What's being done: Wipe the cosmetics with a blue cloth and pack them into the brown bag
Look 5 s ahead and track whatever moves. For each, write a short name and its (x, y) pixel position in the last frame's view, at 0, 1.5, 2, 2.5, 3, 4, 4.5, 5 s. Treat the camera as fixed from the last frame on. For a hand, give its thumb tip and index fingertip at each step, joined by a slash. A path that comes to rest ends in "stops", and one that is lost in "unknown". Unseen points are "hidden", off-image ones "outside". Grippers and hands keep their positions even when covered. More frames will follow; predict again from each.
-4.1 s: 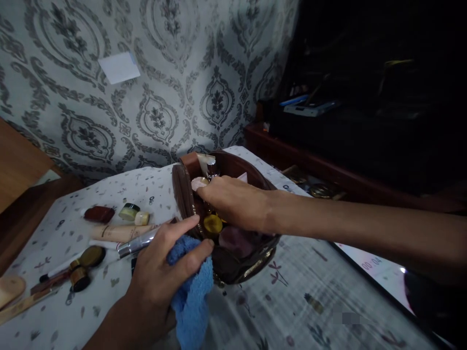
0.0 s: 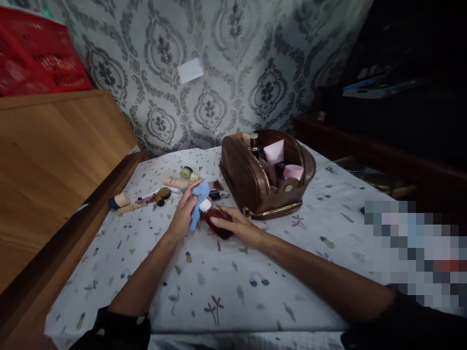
blue cloth: (198, 199) (216, 207) (210, 202) (210, 205) (221, 211) (225, 213) (216, 209) (220, 212)
dark red bottle with white cap: (217, 221) (220, 198) (218, 213) (223, 215) (226, 210) (221, 202) (226, 209) (227, 221)
left hand: (198, 194)/(205, 188) (220, 217)/(227, 210) (208, 205)/(212, 204) (210, 206)/(213, 202) (217, 212)/(220, 209) (220, 216)/(224, 214) (216, 212)/(218, 209) (218, 213)/(221, 209)
right hand: (210, 219)/(209, 221) (225, 194)/(217, 198) (222, 197)/(214, 201) (222, 198)/(218, 203) (224, 198)/(221, 203) (224, 195)/(220, 197) (224, 196)/(224, 197) (220, 199)/(217, 206)

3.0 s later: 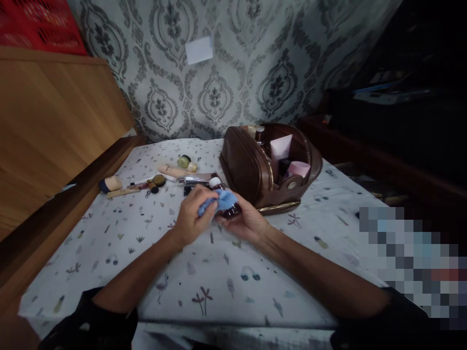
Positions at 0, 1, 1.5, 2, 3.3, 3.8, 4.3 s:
blue cloth: (220, 201) (224, 205) (214, 199) (218, 203) (217, 204) (201, 198) (205, 192)
dark red bottle with white cap: (225, 201) (220, 193) (224, 201) (225, 213) (220, 208) (214, 195) (247, 187)
left hand: (216, 203)/(220, 199) (218, 207)/(223, 205) (214, 203)/(217, 199) (217, 204)/(220, 200) (223, 217)/(219, 201) (207, 208)/(207, 196) (223, 195)/(227, 178)
right hand: (224, 189)/(220, 194) (224, 186)/(220, 188) (224, 188)/(223, 189) (220, 189)/(216, 196) (228, 185)/(222, 186) (228, 183)/(222, 187) (267, 170)/(258, 166)

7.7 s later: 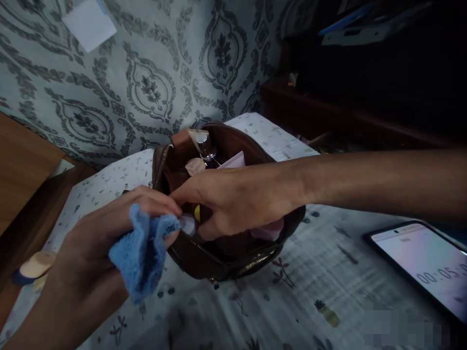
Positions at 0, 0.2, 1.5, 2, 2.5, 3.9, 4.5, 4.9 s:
blue cloth: (142, 252) (141, 259) (140, 244) (133, 253) (141, 272) (100, 266) stops
left hand: (168, 225)/(164, 221) (173, 230)/(173, 227) (163, 221)/(162, 216) (149, 232)/(150, 221) (138, 279)/(144, 255) (99, 257)/(102, 252) (99, 257)/(102, 253) (99, 258)/(99, 256)
right hand: (201, 232)/(182, 236) (204, 231)/(187, 231) (211, 239)/(195, 229) (217, 221)/(205, 233) unknown

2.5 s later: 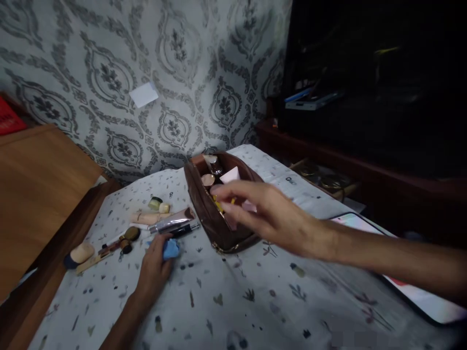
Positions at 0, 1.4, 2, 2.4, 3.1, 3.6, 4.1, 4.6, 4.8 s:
blue cloth: (171, 250) (139, 248) (140, 248) (139, 249) (139, 206) (151, 207) (163, 265) (162, 279) (154, 286)
small green jar with dark lid: (155, 203) (155, 203) (155, 203) (155, 203) (155, 203) (165, 222) (177, 245) (172, 257) (165, 264)
left hand: (169, 255)/(173, 238) (141, 239)/(140, 238) (141, 239)/(140, 239) (142, 239)/(139, 240) (142, 206)/(142, 203) (156, 205)/(153, 201) (173, 254)/(169, 249) (169, 261)/(169, 256) (160, 257)/(164, 251)
right hand: (222, 208)/(211, 204) (173, 257)/(172, 247) (175, 257)/(171, 247) (175, 257)/(171, 247) (175, 257)/(172, 247) (175, 256)/(172, 244) (165, 268)/(164, 246) (169, 286)/(162, 247) (167, 296)/(153, 258)

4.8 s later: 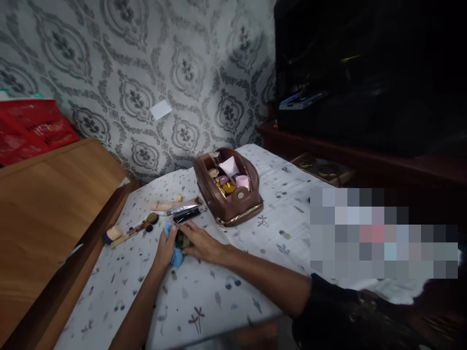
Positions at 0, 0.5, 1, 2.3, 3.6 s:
blue cloth: (173, 245) (168, 235) (178, 234) hidden (181, 247)
small green jar with dark lid: (180, 239) (183, 228) (187, 235) (182, 237) (185, 227)
left hand: (177, 223)/(180, 224) (165, 224)/(171, 216) (183, 228)/(183, 217) unknown
right hand: (183, 253)/(172, 225) (183, 240)/(186, 224) (189, 242)/(179, 229) (179, 250)/(176, 228) (183, 235)/(180, 219)

